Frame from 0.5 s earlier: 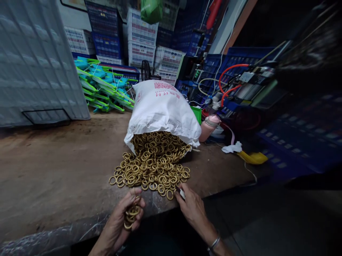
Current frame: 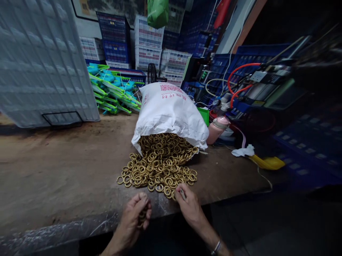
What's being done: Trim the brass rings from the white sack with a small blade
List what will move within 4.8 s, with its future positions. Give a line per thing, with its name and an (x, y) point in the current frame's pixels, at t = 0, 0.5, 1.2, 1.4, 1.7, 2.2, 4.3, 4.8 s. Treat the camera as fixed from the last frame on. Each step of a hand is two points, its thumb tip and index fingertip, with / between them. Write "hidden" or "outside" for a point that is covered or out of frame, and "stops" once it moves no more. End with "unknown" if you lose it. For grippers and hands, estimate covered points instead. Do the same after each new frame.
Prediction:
small blade with white handle: (182, 194) (165, 192) (164, 193) (165, 193) (162, 194) (158, 205) (174, 194) (176, 199)
brass ring: (175, 196) (154, 204) (151, 201) (150, 201) (149, 201) (147, 202) hidden hidden
left hand: (149, 196)/(149, 200) (154, 204)/(158, 204) (154, 198)/(154, 209) (152, 198)/(152, 207) (153, 199)/(150, 209) (151, 200)/(148, 209) unknown
right hand: (175, 191)/(177, 195) (154, 197)/(155, 197) (154, 192)/(156, 201) (154, 191)/(156, 201) (153, 195)/(154, 201) (161, 208)/(154, 209) (170, 201)/(167, 197) unknown

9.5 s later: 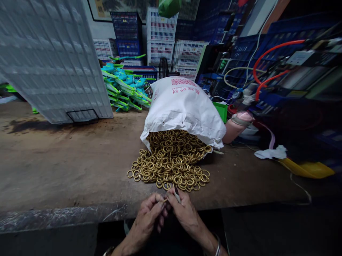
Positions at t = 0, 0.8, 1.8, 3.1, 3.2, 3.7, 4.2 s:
small blade with white handle: (177, 196) (168, 206) (175, 199) (181, 196) (180, 195) (176, 193) (172, 201)
brass ring: (165, 201) (159, 201) (147, 206) hidden hidden hidden hidden
brass ring: hidden hidden (176, 192) (167, 196) (166, 196) (165, 194) (163, 197)
left hand: (164, 200)/(163, 207) (160, 203)/(158, 213) (150, 195)/(153, 197) (166, 193)/(168, 195) (166, 193)/(166, 197) (166, 196)/(165, 204) (162, 196)/(161, 201)
right hand: (168, 192)/(169, 200) (174, 212)/(163, 207) (181, 202)/(174, 193) (170, 194)/(172, 201) (169, 193)/(171, 200) (167, 191)/(170, 197) (172, 202)/(166, 201)

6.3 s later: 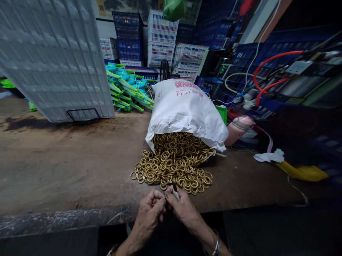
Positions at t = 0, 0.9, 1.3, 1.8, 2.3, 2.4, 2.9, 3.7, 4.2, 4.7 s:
small blade with white handle: (176, 193) (173, 203) (174, 198) (184, 185) (176, 199) (175, 200) (175, 195) (169, 204) (172, 196) (167, 202)
bunch of brass rings: hidden hidden hidden (154, 219) (157, 217) hidden hidden hidden (149, 221) (145, 213)
brass ring: (165, 196) (165, 199) (167, 204) hidden hidden hidden hidden hidden hidden hidden
brass ring: hidden (175, 187) (175, 187) (175, 187) (167, 196) (166, 198) (166, 200) (163, 200) (157, 203) hidden
brass ring: hidden (163, 186) (163, 186) (163, 186) (163, 186) (163, 186) (163, 186) (163, 186) (163, 186) (165, 193)
left hand: (168, 197)/(164, 203) (164, 197)/(163, 204) (168, 205)/(164, 215) (161, 198)/(163, 200) (162, 195)/(164, 195) (163, 195)/(164, 198) (165, 198)/(163, 208) (163, 198)/(160, 207) (155, 198)/(163, 211) (149, 194)/(150, 199)
right hand: (165, 192)/(168, 198) (174, 205)/(167, 204) (180, 208)/(171, 199) (186, 187)/(182, 178) (174, 198)/(171, 195) (170, 198)/(168, 198) (167, 192)/(169, 200) (175, 211)/(165, 205) (177, 200)/(168, 191) (174, 204)/(164, 195)

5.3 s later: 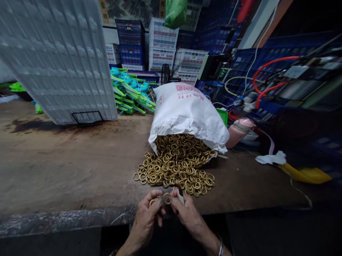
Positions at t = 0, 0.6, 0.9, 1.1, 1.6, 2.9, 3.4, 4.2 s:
small blade with white handle: (180, 196) (178, 195) (177, 194) (176, 196) (169, 204) (169, 186) (175, 185) (183, 187)
bunch of brass rings: (153, 205) (153, 207) hidden hidden hidden (154, 215) (158, 214) (161, 199)
left hand: (162, 198)/(162, 193) (166, 197)/(163, 207) (166, 197)/(164, 204) (165, 199)/(163, 209) (165, 197)/(162, 204) (159, 197)/(159, 201) (163, 194)/(163, 198) (171, 192)/(173, 193)
right hand: (169, 195)/(172, 202) (168, 193)/(169, 201) (166, 195)/(170, 201) (167, 195)/(169, 200) (174, 208)/(166, 205) (175, 189)/(168, 182) (172, 184)/(168, 181) (174, 184)/(173, 194)

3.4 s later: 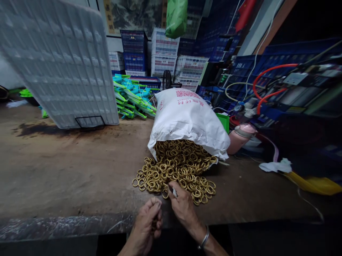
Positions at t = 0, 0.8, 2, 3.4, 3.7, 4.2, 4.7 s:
small blade with white handle: (174, 192) (182, 195) (172, 207) (179, 195) (180, 196) (176, 197) (169, 208)
bunch of brass rings: (155, 223) (159, 207) (157, 213) (152, 214) (157, 214) hidden hidden
brass ring: (166, 194) (170, 197) (167, 202) hidden hidden hidden hidden
brass ring: hidden hidden hidden (169, 201) (168, 206) (165, 203) (162, 203)
left hand: (161, 201)/(161, 206) (169, 200)/(171, 201) (169, 202)/(165, 210) (163, 206)/(164, 202) (168, 208)/(172, 209) (164, 202)/(164, 212) (161, 203)/(159, 209)
right hand: (171, 191)/(167, 188) (173, 191)/(172, 202) (179, 215)/(169, 207) (169, 198)/(172, 199) (168, 196)/(169, 202) (165, 197)/(168, 206) (169, 209)/(163, 208)

